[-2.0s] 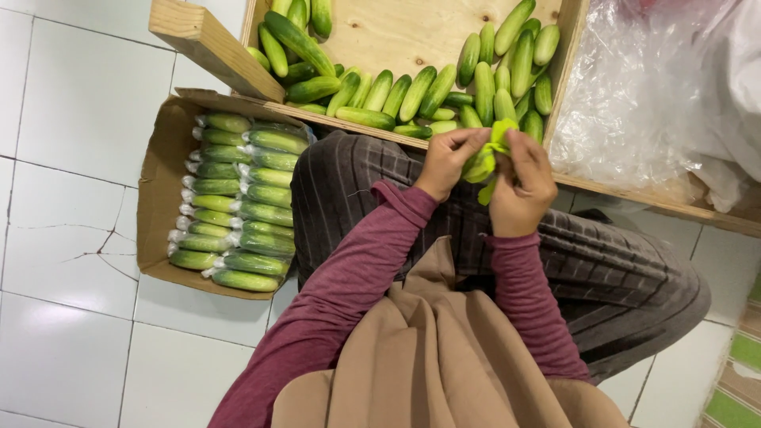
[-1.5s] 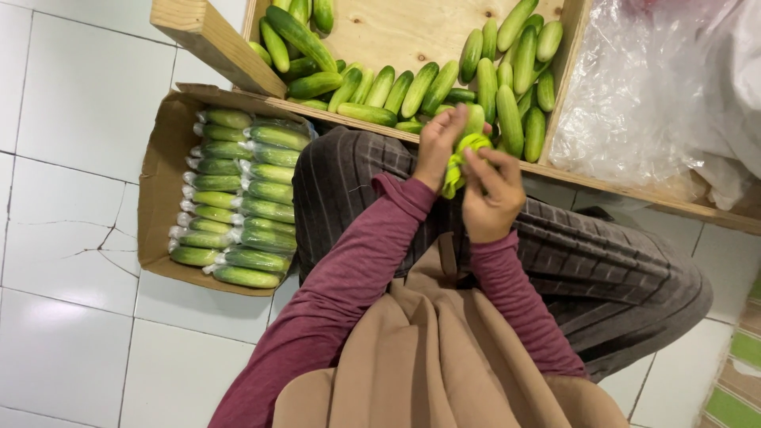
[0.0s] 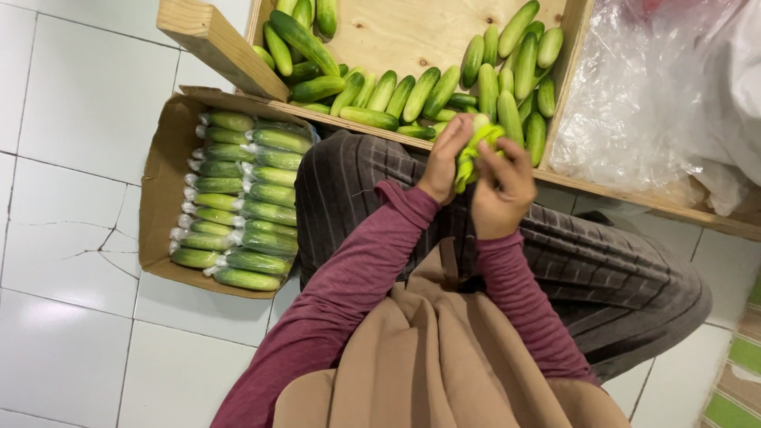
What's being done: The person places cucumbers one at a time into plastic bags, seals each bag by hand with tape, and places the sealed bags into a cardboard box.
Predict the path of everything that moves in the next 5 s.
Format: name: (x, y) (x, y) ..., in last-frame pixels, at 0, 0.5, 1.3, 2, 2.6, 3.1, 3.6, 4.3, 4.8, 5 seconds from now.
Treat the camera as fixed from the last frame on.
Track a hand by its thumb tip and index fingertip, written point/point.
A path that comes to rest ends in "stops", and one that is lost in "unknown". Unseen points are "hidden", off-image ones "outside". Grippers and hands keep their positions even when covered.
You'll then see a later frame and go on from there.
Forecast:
small green cucumber: (473, 136) (481, 146) (450, 135) (473, 164) (473, 138) (476, 159) (562, 211) (583, 218) (580, 209) (582, 209)
lime green cloth: (476, 152) (483, 171) (459, 169) (497, 148) (473, 161) (490, 142) stops
left hand: (468, 120)/(481, 116) (481, 124)/(492, 128) (439, 108)/(451, 106) (483, 132)/(490, 127) (466, 115)/(474, 116) (476, 138)/(478, 134) (580, 190)/(569, 181) (635, 130)/(631, 107) (615, 126)/(610, 122) (620, 132)/(620, 112)
right hand: (486, 152)/(483, 139) (490, 172)/(487, 160) (464, 171)/(460, 162) (506, 145)/(506, 131) (482, 158)/(481, 142) (510, 144)/(518, 123) (552, 212)/(560, 194) (578, 221)/(576, 204) (576, 214)/(577, 196) (577, 213)/(579, 196)

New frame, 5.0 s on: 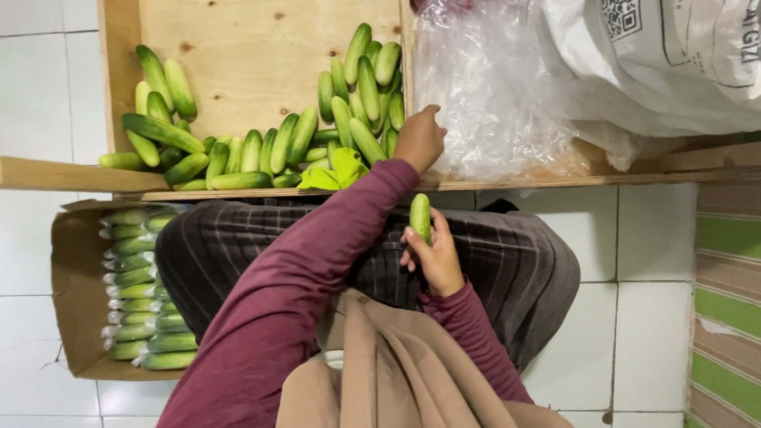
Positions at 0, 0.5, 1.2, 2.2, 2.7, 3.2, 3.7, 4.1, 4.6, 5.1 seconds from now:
small green cucumber: (420, 221) (440, 228) (376, 205) (383, 210) (331, 231) (313, 245) (298, 249) (284, 239) (301, 211) (297, 212)
clear plastic bag: hidden (408, 143) (333, 164) (357, 166) (301, 221) (264, 177) (264, 182) (244, 201) (280, 177) (281, 199)
left hand: (444, 134)/(440, 114) (360, 191)/(369, 191) (284, 210)/(280, 192) (261, 180)/(280, 180) (305, 232)/(320, 232) (247, 178)/(272, 188) (243, 180)/(270, 191) (270, 199)/(274, 201) (303, 194)/(319, 188) (287, 208)/(322, 205)
right hand: (410, 228)/(420, 207) (435, 216)/(437, 210) (343, 185)/(363, 190) (345, 193)/(367, 199) (312, 215)/(313, 224) (310, 259)/(309, 213) (291, 258)/(293, 223) (283, 244)/(285, 227) (283, 240)/(285, 217) (290, 211)/(285, 213)

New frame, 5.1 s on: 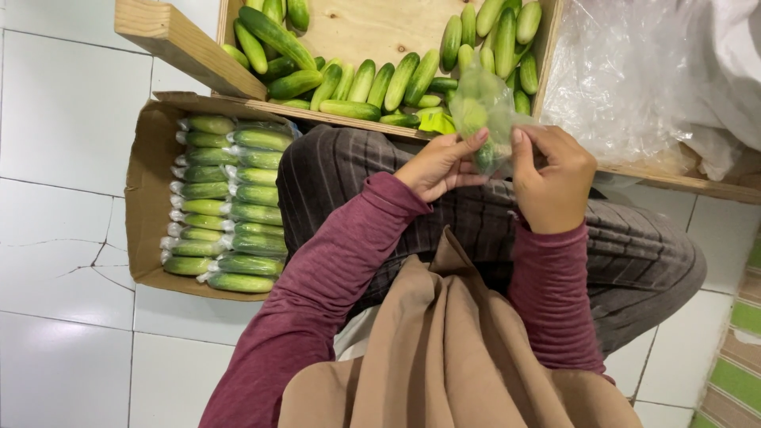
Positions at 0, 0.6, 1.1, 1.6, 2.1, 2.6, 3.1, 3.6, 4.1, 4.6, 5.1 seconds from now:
small green cucumber: (478, 138) (496, 145) (445, 131) (444, 129) (445, 133) (449, 140) (462, 162) (466, 171) (469, 178) (452, 147) (442, 140)
clear plastic bag: (485, 117) (528, 139) (450, 90) (455, 89) (457, 89) (475, 92) (500, 101) (515, 111) (541, 119) (470, 98) (446, 90)
left hand: (490, 128)/(493, 139) (501, 168)/(487, 112) (466, 106)/(457, 105) (460, 97)/(463, 102) (475, 108)/(467, 105) (486, 132)/(478, 124) (501, 162)/(497, 146) (503, 176)/(495, 166) (505, 187)/(500, 171) (481, 125)/(475, 112) (463, 107)/(452, 100)
right hand: (521, 127)/(510, 128) (559, 120)/(548, 116) (521, 140)/(533, 121) (511, 141)/(519, 136) (463, 161)/(465, 156) (503, 150)/(503, 116) (508, 139)/(509, 121) (578, 117)/(557, 95) (622, 65)/(624, 100) (505, 171)/(487, 143) (475, 161)/(467, 159)

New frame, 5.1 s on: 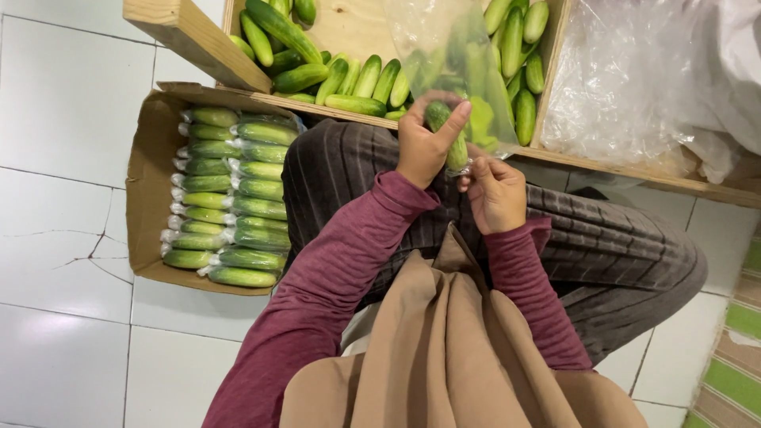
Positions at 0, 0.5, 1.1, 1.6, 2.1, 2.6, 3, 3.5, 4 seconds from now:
small green cucumber: (447, 136) (454, 142) (449, 150) (442, 156) (440, 155) (481, 130) (463, 143) (447, 170) (455, 195)
clear plastic bag: (452, 86) (465, 90) (439, 89) (431, 101) (424, 96) (480, 84) (457, 90) (466, 106) (508, 141)
left hand: (469, 102)/(459, 96) (483, 119)/(472, 108) (453, 122)/(462, 111) (441, 108)/(463, 104) (430, 102)/(451, 103) (470, 106)/(490, 93) (482, 124)/(493, 101) (479, 137)/(492, 131) (512, 191)/(490, 197)
right hand: (479, 158)/(470, 156) (475, 159)/(473, 140) (470, 156)/(472, 144) (453, 168)/(454, 157) (425, 179)/(446, 153) (490, 156)/(498, 138) (477, 160)/(471, 146) (492, 155)/(490, 139) (527, 90)/(527, 102)

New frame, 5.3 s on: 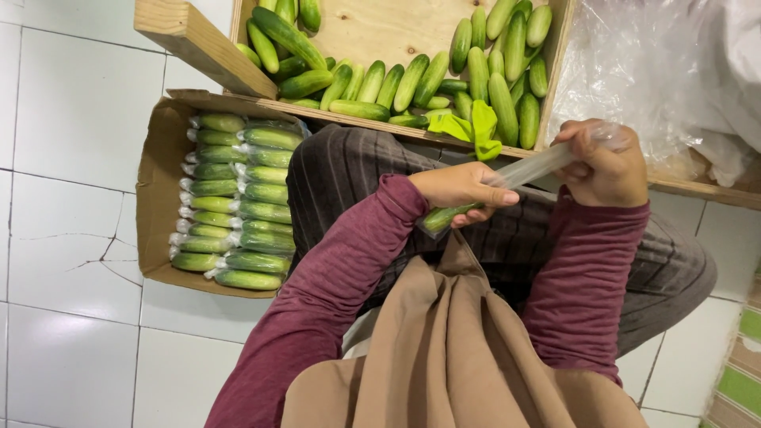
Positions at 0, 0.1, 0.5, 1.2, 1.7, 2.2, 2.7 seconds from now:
small green cucumber: (452, 212) (452, 212) (452, 210) (461, 207) (494, 225) (540, 249) (503, 146)
clear plastic bag: (521, 174) (523, 171) (531, 164) (524, 166) (547, 174) (561, 203) (496, 133)
left hand: (517, 201)/(489, 202) (519, 197)/(495, 201) (517, 192)/(493, 202) (518, 177)/(503, 190) (518, 189)/(512, 198) (565, 219)/(567, 209) (502, 114)/(495, 120)
right hand: (578, 133)/(563, 141) (585, 124)/(569, 135) (644, 101)/(625, 117) (567, 150)/(563, 155) (621, 151)/(614, 158) (654, 156)/(656, 158) (452, 167)/(463, 162)

